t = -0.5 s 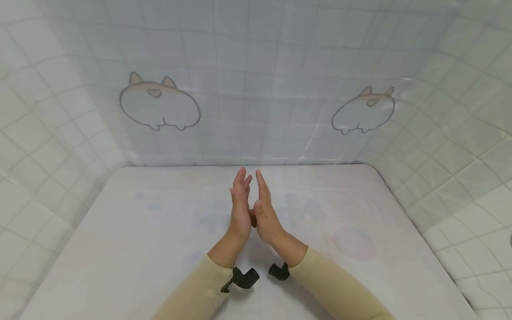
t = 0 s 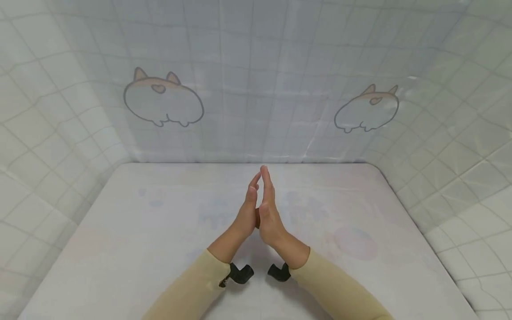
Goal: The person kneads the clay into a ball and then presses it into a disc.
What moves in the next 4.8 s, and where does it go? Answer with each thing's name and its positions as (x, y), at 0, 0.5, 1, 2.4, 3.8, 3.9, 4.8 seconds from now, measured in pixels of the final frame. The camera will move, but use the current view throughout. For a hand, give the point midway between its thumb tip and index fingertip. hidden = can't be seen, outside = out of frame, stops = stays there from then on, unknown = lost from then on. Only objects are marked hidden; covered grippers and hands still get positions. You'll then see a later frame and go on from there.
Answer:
brown lump of clay: (258, 218) (258, 215) (260, 214) (254, 213) (264, 209) (263, 209) (253, 209)
left hand: (249, 179) (244, 186) (241, 183) (237, 181) (249, 185) (246, 183) (236, 170)
right hand: (257, 186) (256, 173) (254, 175) (252, 176) (267, 167) (263, 168) (251, 186)

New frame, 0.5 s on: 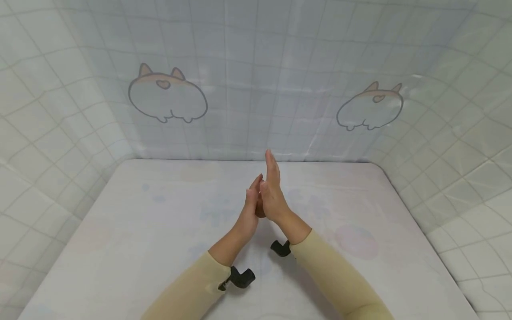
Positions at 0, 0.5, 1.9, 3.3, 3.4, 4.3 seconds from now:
left hand: (247, 181) (243, 177) (240, 176) (251, 179) (248, 178) (239, 165)
right hand: (259, 167) (256, 170) (255, 170) (269, 162) (266, 164) (254, 180)

